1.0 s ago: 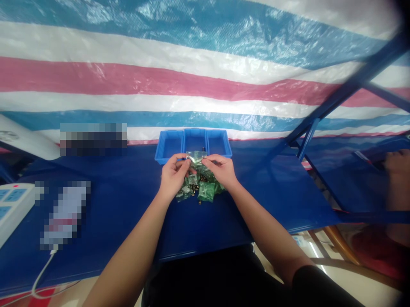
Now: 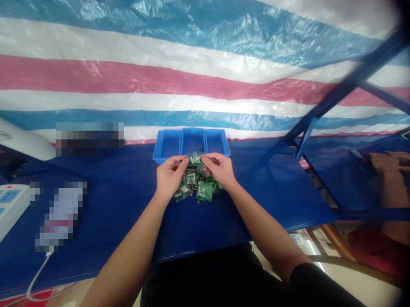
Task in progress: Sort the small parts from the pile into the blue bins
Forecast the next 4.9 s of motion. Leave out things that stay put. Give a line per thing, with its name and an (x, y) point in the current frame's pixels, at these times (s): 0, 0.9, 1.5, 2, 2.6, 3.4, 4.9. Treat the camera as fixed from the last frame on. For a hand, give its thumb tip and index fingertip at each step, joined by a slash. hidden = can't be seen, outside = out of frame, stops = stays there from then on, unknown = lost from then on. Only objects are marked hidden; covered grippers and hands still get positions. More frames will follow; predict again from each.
small clear bag with green part: (195, 159) (194, 160) (195, 160) (195, 159) (196, 158) (171, 141) (172, 143)
small clear bag with green part: hidden hidden hidden hidden hidden (203, 169) (205, 157)
left hand: (188, 161)/(187, 159) (190, 162)/(183, 151) (189, 161)/(188, 160) (186, 159)/(187, 159) (192, 164)/(183, 148) (171, 153)/(169, 146) (186, 162)/(187, 158)
right hand: (203, 158)/(202, 158) (201, 161)/(202, 159) (202, 160)/(203, 153) (203, 159)/(202, 158) (206, 160)/(203, 157) (207, 158)/(203, 155) (207, 157)/(208, 147)

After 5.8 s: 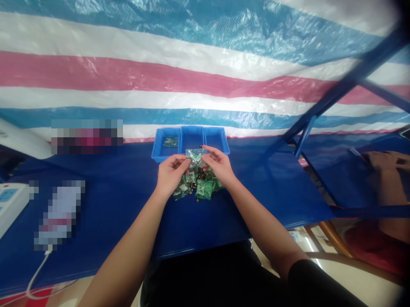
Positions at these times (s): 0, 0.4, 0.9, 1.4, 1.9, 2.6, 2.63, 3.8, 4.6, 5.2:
left hand: (191, 161)/(188, 160) (189, 161)/(187, 161) (188, 160)/(185, 159) (187, 159)/(185, 158) (183, 157)/(185, 158) (187, 159)/(179, 148) (187, 159)/(178, 147) (187, 158)/(186, 158) stops
right hand: (202, 157)/(201, 149) (202, 157)/(202, 159) (201, 158)/(203, 157) (201, 157)/(202, 158) (204, 157)/(201, 155) (202, 158)/(203, 148) (203, 157)/(203, 149) (203, 156)/(202, 157) (200, 161)/(208, 159) (199, 162)/(206, 160)

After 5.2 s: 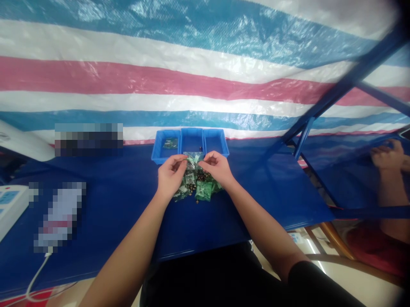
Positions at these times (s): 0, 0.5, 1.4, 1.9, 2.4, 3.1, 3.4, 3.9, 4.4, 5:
small clear bag with green part: (193, 159) (193, 160) (193, 160) (193, 162) (201, 165) (194, 157) stops
right hand: (198, 164)/(206, 161) (198, 164)/(205, 162) (198, 166)/(204, 163) (199, 162)/(200, 160) (204, 157)/(206, 151) (200, 159)/(201, 158) (200, 160)/(201, 161) (201, 159)/(202, 162) (201, 161)/(202, 158) (200, 162)/(200, 158)

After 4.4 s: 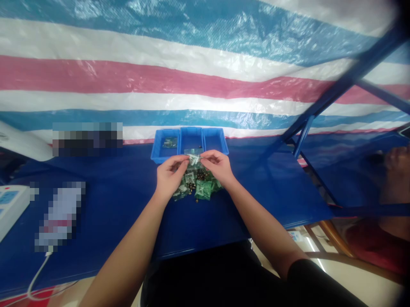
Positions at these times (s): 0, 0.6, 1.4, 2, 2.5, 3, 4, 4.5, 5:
small clear bag with green part: (193, 157) (193, 159) (192, 158) (193, 156) (193, 157) (192, 158) (169, 142) stops
small clear bag with green part: (189, 177) (189, 177) (189, 177) (189, 177) (189, 177) (189, 177) (189, 177) (189, 177) (190, 168)
left hand: (188, 163)/(187, 158) (187, 163)/(185, 157) (188, 162)/(186, 157) (188, 162)/(186, 159) (190, 163)/(182, 151) (189, 162)/(186, 160) (169, 155)/(169, 153) (173, 156)/(175, 155) (181, 159)/(183, 156)
right hand: (200, 160)/(202, 157) (199, 161)/(199, 157) (200, 160)/(201, 157) (199, 161)/(201, 158) (200, 160)/(201, 155) (200, 160)/(198, 151) (202, 159)/(200, 158) (191, 179)/(187, 168) (195, 170)/(191, 159)

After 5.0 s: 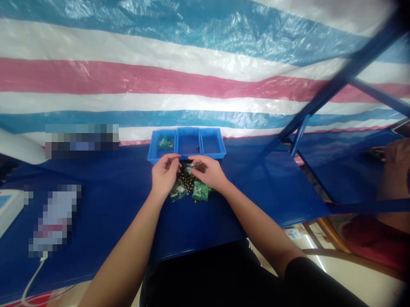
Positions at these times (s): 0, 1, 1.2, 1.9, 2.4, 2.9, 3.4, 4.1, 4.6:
small clear bag with green part: (187, 169) (190, 160) stops
left hand: (178, 159)/(180, 157) (185, 162)/(185, 164) (185, 162)/(184, 165) (185, 161)/(184, 160) stops
right hand: (192, 170)/(188, 159) (197, 159)/(197, 159) stops

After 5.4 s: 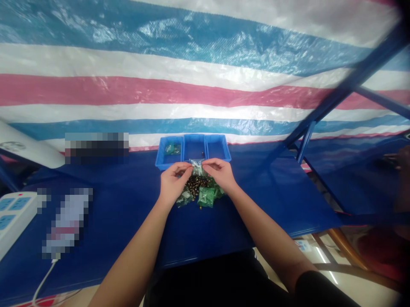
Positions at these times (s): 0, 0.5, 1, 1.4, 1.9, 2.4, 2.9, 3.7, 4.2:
small clear bag with green part: (197, 167) (199, 170) (196, 164) (195, 165) (195, 167) (198, 167) (173, 150) stops
left hand: (191, 169)/(190, 166) (194, 170)/(193, 165) (190, 165)/(188, 163) (190, 167)/(189, 166) (186, 165)/(188, 165) (196, 171)/(196, 168) (174, 159)/(172, 152) (183, 164)/(185, 163) (183, 165)/(186, 164)
right hand: (204, 166)/(203, 164) (203, 166)/(203, 161) (203, 166)/(203, 162) (203, 166)/(203, 165) (206, 162)/(203, 163) (204, 165)/(203, 163) (206, 163)/(203, 163) (201, 176)/(193, 172) (201, 175)/(194, 171)

